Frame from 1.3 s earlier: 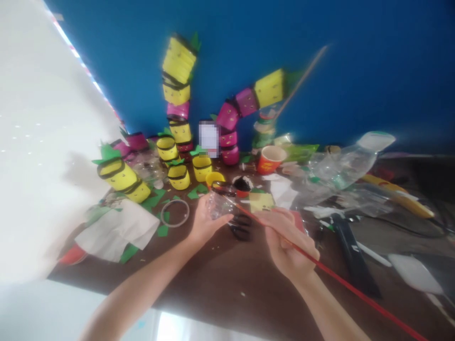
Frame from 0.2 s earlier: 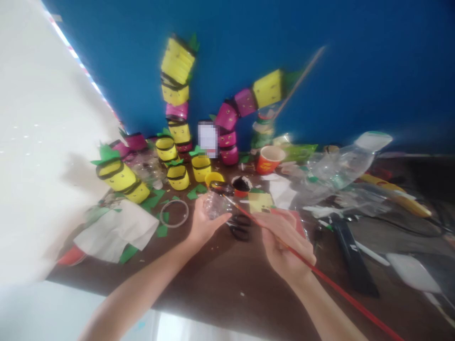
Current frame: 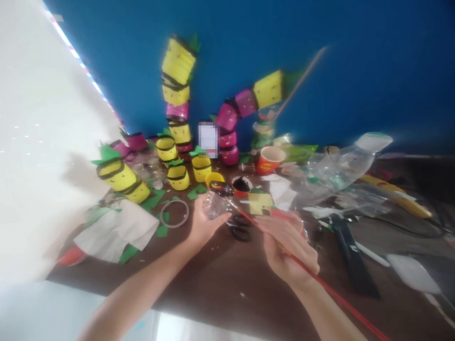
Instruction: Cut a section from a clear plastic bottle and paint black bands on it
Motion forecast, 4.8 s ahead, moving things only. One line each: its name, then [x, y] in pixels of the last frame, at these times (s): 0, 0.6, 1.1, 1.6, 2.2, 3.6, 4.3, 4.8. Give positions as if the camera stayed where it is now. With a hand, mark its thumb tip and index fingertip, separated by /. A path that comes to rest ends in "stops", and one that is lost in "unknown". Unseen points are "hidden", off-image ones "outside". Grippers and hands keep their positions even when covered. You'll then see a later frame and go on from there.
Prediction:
long red paintbrush: [299, 262] [310, 261] [317, 257] [318, 260] [319, 261] [321, 256] [324, 259] [326, 255]
right hand: [263, 227]/[256, 229] [269, 226]/[261, 225] [271, 221]/[262, 219] [271, 225]/[263, 223] [273, 225]/[265, 224] [275, 222]/[267, 216] stops

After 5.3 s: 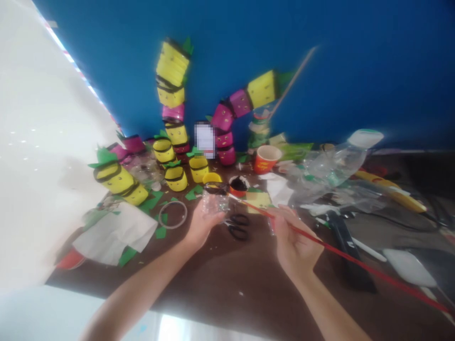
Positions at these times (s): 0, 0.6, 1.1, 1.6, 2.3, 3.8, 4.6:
long red paintbrush: [326, 246] [331, 239] [342, 245] [327, 248] [317, 245] [315, 237] [318, 232]
right hand: [275, 217]/[267, 211] [281, 212]/[272, 207] [295, 211]/[282, 204] [283, 223]/[272, 217] [273, 219]/[261, 215] [281, 218]/[269, 213] [283, 216]/[270, 210]

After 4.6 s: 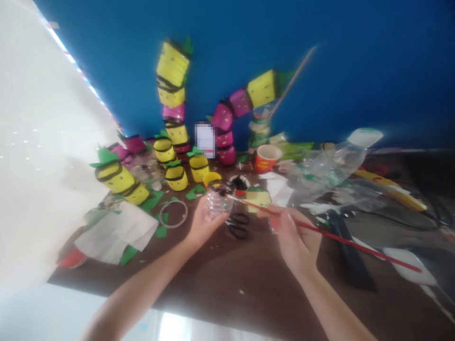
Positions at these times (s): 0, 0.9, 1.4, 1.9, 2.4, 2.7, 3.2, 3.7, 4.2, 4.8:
clear plastic bottle section with black rim: [220, 200] [221, 200] [216, 198] [205, 196] [198, 203] [200, 206] [203, 210] [222, 197] [218, 195] [218, 195]
long red paintbrush: [318, 230] [323, 230] [339, 243] [336, 247] [310, 233] [295, 225] [293, 227] [327, 238] [305, 256] [304, 262]
left hand: [228, 213]/[218, 196] [225, 212]/[219, 197] [213, 206]/[217, 193] [200, 196]/[215, 196] [209, 201]/[213, 205] [211, 202]/[216, 210] [213, 204]/[217, 216] [202, 196]/[213, 191] [220, 207]/[202, 191] [218, 206]/[201, 189]
right hand: [282, 214]/[270, 209] [286, 211]/[272, 207] [304, 216]/[291, 208] [303, 218]/[285, 210] unknown

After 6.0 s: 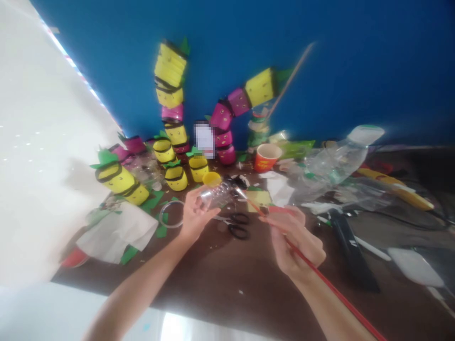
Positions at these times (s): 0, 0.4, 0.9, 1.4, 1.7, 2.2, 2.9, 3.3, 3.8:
clear plastic bottle section with black rim: [217, 194] [217, 195] [217, 194] [220, 197] [220, 196] [218, 196] [214, 194] [217, 196] [208, 193]
long red paintbrush: [304, 259] [306, 260] [317, 264] [316, 265] [315, 265] [318, 260] [330, 257] [330, 254] [324, 244]
left hand: [219, 209]/[203, 190] [219, 209]/[203, 189] [218, 208]/[202, 189] [220, 211]/[204, 193] [219, 210]/[204, 193] [217, 210]/[209, 199] [215, 207]/[200, 191] [196, 194]/[205, 191] [194, 187]/[203, 196]
right hand: [273, 226]/[264, 224] [276, 227]/[267, 227] [283, 230]/[274, 231] [278, 226]/[270, 227] [278, 227]/[270, 229] [281, 227]/[273, 225] [304, 224]/[293, 219] [303, 220]/[293, 210] [293, 207]/[273, 206]

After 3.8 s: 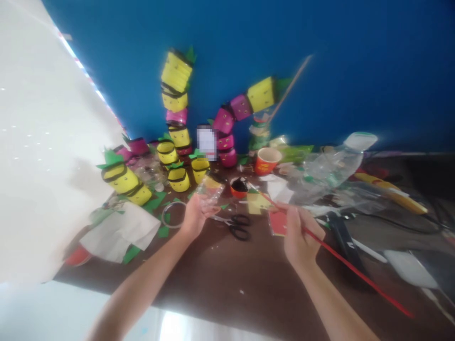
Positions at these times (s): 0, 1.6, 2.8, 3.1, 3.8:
clear plastic bottle section with black rim: [210, 194] [212, 191] [213, 191] [213, 193] [216, 201]
long red paintbrush: [321, 243] [278, 188] [280, 168] [325, 180] [330, 242]
left hand: [196, 188]/[205, 197] [199, 191]/[215, 190] [199, 191]/[215, 191] [199, 191]/[216, 192] [200, 191]/[211, 195]
right hand: [293, 208]/[273, 208] [248, 185]/[251, 189] [254, 173]/[255, 181] [283, 174]/[281, 180] [291, 217]/[283, 211]

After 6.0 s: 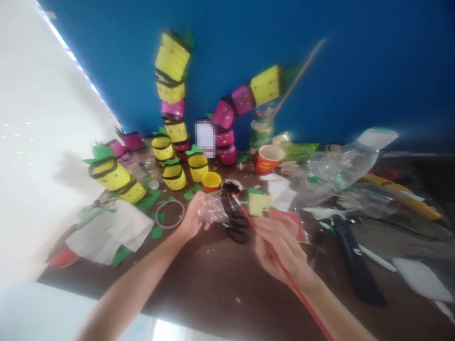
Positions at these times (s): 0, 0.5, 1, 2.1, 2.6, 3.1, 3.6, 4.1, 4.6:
long red paintbrush: [279, 263] [280, 265] [278, 263] [281, 266] [296, 274] [326, 282] [303, 258] [297, 247] [309, 241]
left hand: [205, 195]/[207, 202] [206, 194]/[207, 202] [205, 195]/[207, 202] [208, 197]/[209, 199] [207, 198]/[210, 199] [210, 200]/[209, 194] [211, 207]/[211, 199] [215, 215]/[211, 200] [216, 217]/[213, 200]
right hand: [259, 235]/[254, 235] [260, 235]/[254, 239] [261, 235]/[256, 239] [266, 239]/[261, 244] [272, 240]/[267, 244] [281, 235]/[276, 240] [279, 224]/[273, 223] [285, 218]/[277, 209] [292, 210]/[280, 202]

